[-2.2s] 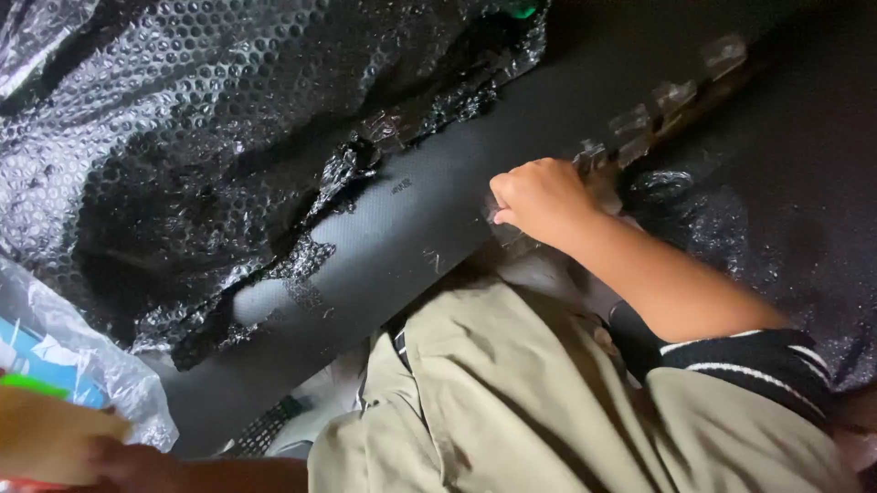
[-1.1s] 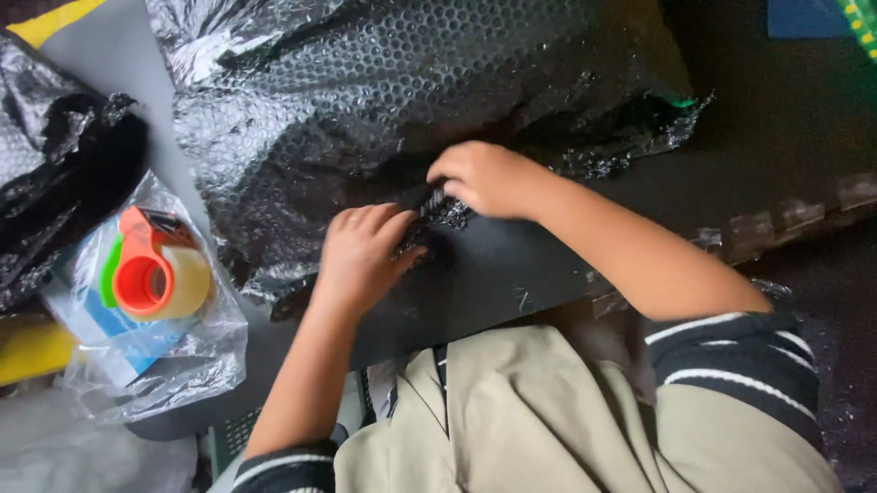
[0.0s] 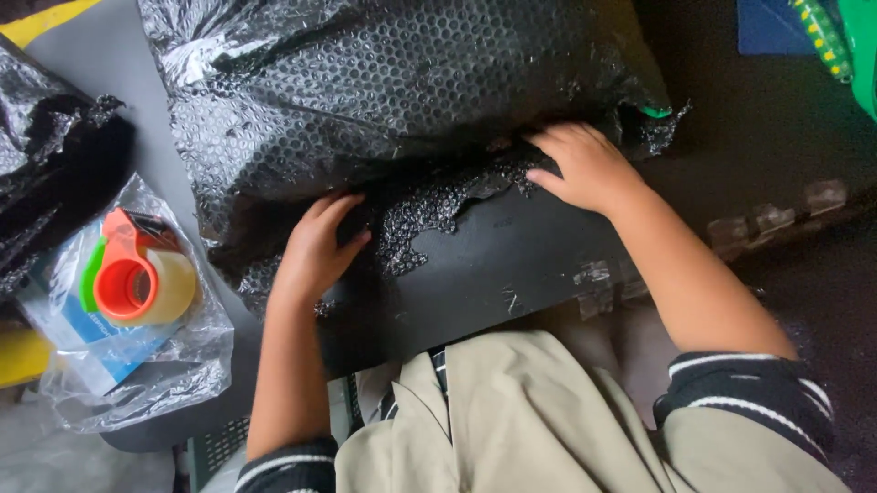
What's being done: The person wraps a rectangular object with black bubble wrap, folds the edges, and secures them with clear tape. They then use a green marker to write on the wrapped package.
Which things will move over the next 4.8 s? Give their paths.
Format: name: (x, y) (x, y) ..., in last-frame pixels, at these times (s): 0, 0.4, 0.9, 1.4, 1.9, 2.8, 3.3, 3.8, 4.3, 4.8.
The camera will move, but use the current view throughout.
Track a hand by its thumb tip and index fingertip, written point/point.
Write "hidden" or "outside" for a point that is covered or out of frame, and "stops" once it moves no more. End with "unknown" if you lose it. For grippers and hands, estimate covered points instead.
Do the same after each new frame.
black bubble-wrapped package: (397, 96) (397, 110) (419, 75) (414, 40) (417, 84) (409, 68) (412, 97) (409, 100) (418, 96) (413, 110)
green fabric bag with handles: hidden hidden outside outside (309, 233) (436, 241) (465, 276) (461, 279) (465, 264) (464, 262)
left hand: (359, 232)/(355, 196) (193, 191)/(146, 166) (406, 319)/(415, 261) (249, 86)/(224, 76) (481, 343)/(497, 266) (240, 202)/(187, 166) (267, 240)/(204, 225) (332, 241)/(250, 180) (396, 183)/(375, 144) (395, 192)/(383, 163)
right hand: (530, 172)/(535, 142) (585, 132)/(594, 109) outside (489, 200)/(527, 132) (658, 10)/outside (617, 97)/(648, 43) (625, 125)/(673, 67) (588, 157)/(617, 71) (509, 153)/(511, 98) (500, 136)/(514, 116)

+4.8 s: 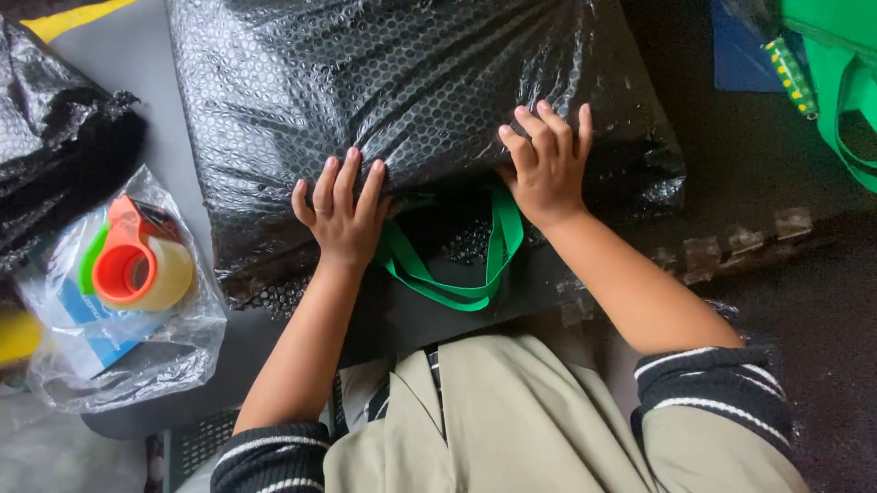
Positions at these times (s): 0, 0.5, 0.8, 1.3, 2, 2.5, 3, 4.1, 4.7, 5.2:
black bubble-wrapped package: (411, 116) (404, 109) (412, 116) (424, 111) (418, 100) (417, 101) (426, 98) (421, 118) stops
green fabric bag with handles: (452, 263) (457, 268) (456, 258) (471, 263) (442, 160) (487, 166) hidden hidden hidden hidden
left hand: (390, 192)/(380, 164) (402, 206)/(380, 174) (402, 192)/(376, 157) (428, 200)/(434, 191) (347, 164)/(365, 147) (382, 199)/(398, 189) (384, 198)/(404, 185) (419, 205)/(428, 189) (440, 251)/(424, 198) (422, 219)/(416, 208)
right hand: (490, 146)/(504, 128) (488, 167)/(509, 138) (487, 158)/(504, 125) (494, 319)/(485, 283) (470, 135)/(483, 124) (472, 152)/(490, 136) (505, 218)/(525, 193) (525, 187)/(546, 220) (464, 253)/(471, 185) (481, 204)/(485, 211)

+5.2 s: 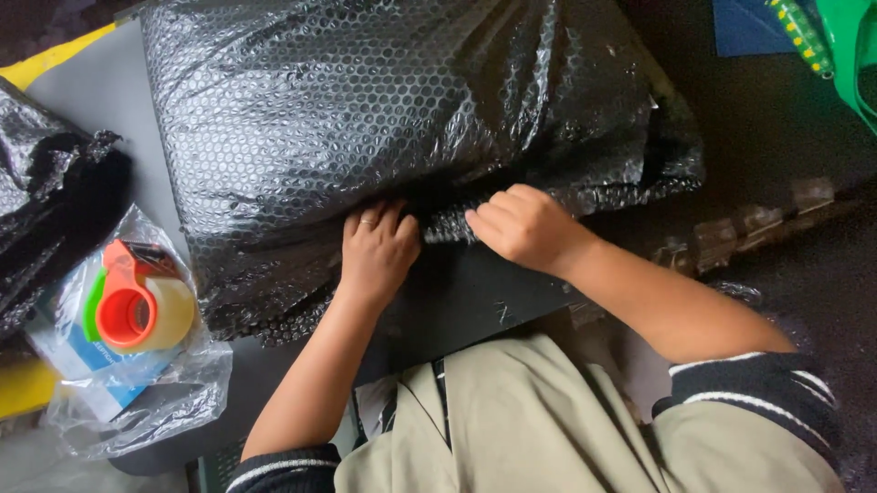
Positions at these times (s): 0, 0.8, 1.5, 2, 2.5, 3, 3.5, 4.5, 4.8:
black bubble-wrapped package: (404, 130) (402, 125) (390, 122) (389, 118) (393, 112) (402, 106) (396, 104) (369, 116) (370, 117)
strip of clear tape: (811, 193) (811, 193) (811, 193) (811, 193) (811, 193) (811, 193) (864, 177) (408, 172) (403, 164)
left hand: (416, 234)/(408, 224) (426, 168)/(411, 167) (410, 150)/(396, 145) (410, 150)/(401, 142) (409, 147)/(409, 138) (406, 153)/(404, 143) (410, 149)/(408, 142) (403, 155)/(391, 149) (389, 148)/(390, 139)
right hand: (473, 218)/(478, 224) (442, 151)/(441, 140) (445, 261)/(440, 257) (471, 179)/(451, 142) (844, 173)/(853, 148) (853, 233)/(793, 228) (852, 191)/(862, 191) (423, 164)/(403, 139) (422, 153)/(400, 132)

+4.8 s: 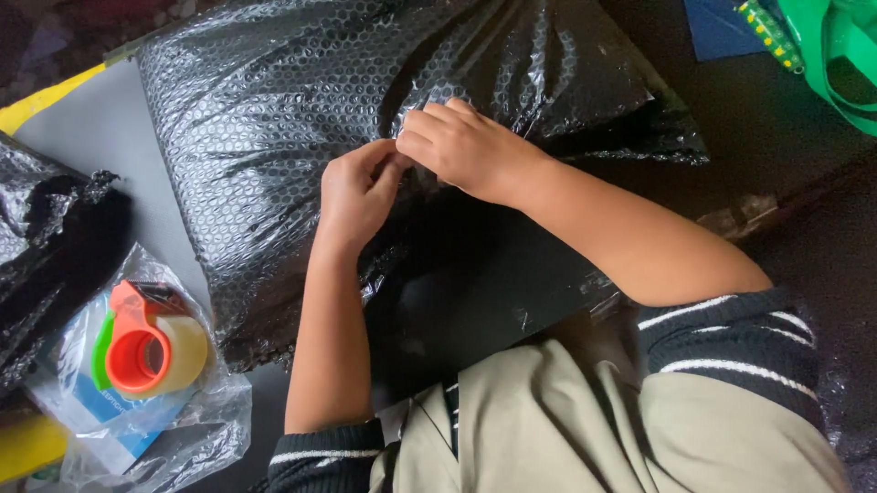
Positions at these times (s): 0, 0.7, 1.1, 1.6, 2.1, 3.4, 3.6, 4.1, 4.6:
black bubble-wrapped package: (384, 137) (389, 135) (400, 130) (396, 140) (437, 134) (437, 146) (434, 144) stops
left hand: (406, 165)/(406, 157) (427, 176)/(408, 159) (421, 177)/(394, 141) (231, 263)/(179, 242) (311, 307)/(266, 266) (399, 356)/(358, 354) (399, 341)/(376, 327) (378, 316)/(386, 290) (365, 320)/(372, 297)
right hand: (433, 168)/(414, 149) (434, 188)/(421, 165) (436, 180)/(416, 145) (438, 177)/(413, 143) (467, 291)/(454, 284) (425, 323)/(413, 293) (424, 308)/(432, 307) (391, 343)/(406, 340) (411, 270)/(415, 272)

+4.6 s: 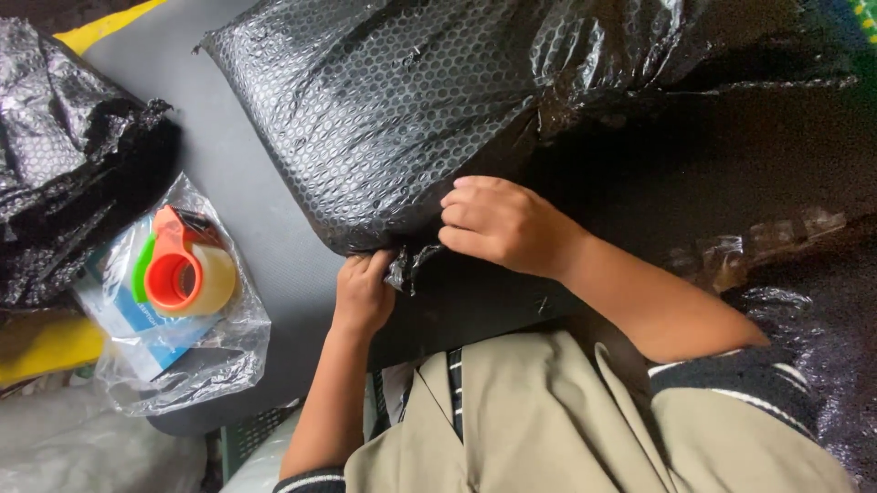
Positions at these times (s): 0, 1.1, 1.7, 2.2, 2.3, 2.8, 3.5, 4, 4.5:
black bubble-wrapped package: (480, 103) (478, 99) (482, 106) (475, 109) (474, 106) (461, 90) (462, 96) (464, 101) (477, 109)
strip of clear tape: (822, 220) (822, 220) (822, 220) (822, 220) (822, 220) (822, 220) (864, 230) (863, 210) (411, 265)
left hand: (384, 279)/(394, 258) (407, 258)/(354, 245) (352, 212)/(342, 221) (342, 213)/(345, 210) (341, 215)/(344, 211) (343, 216)/(339, 211) (354, 220)/(346, 215) (356, 219)/(354, 214) (362, 219)/(355, 217)
right hand: (436, 232)/(440, 236) (398, 208)/(398, 200) (415, 184)/(431, 175) unknown

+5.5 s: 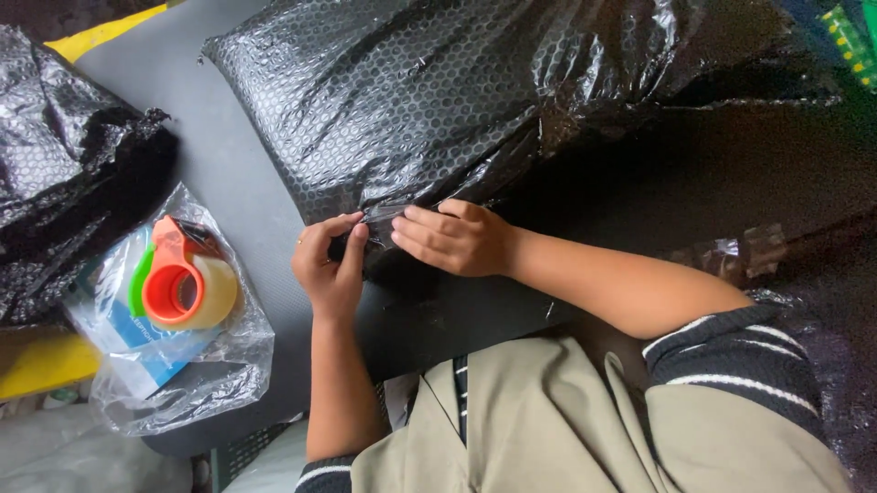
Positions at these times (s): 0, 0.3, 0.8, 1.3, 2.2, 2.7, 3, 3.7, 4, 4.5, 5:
black bubble-wrapped package: (480, 103) (478, 98) (477, 98) (478, 97) (432, 125) (422, 129) (431, 122) (430, 112) stops
left hand: (363, 221)/(355, 224) (364, 221)/(355, 224) (349, 233)/(335, 219) (420, 237)/(381, 210) (413, 226)/(351, 176) (569, 253)/(587, 238) (578, 260)/(581, 268) (606, 228)/(614, 231) (611, 212)/(613, 206) (599, 199)/(610, 177) (610, 252)/(626, 202)
right hand: (409, 246)/(394, 239) (401, 238)/(381, 205) (415, 242)/(385, 201) (407, 237)/(392, 193) (710, 210)/(686, 198) (689, 272)/(678, 247) (651, 260)/(633, 233) (588, 250)/(598, 241) (599, 222)/(616, 208) (610, 183)/(622, 192) (639, 184)/(650, 181)

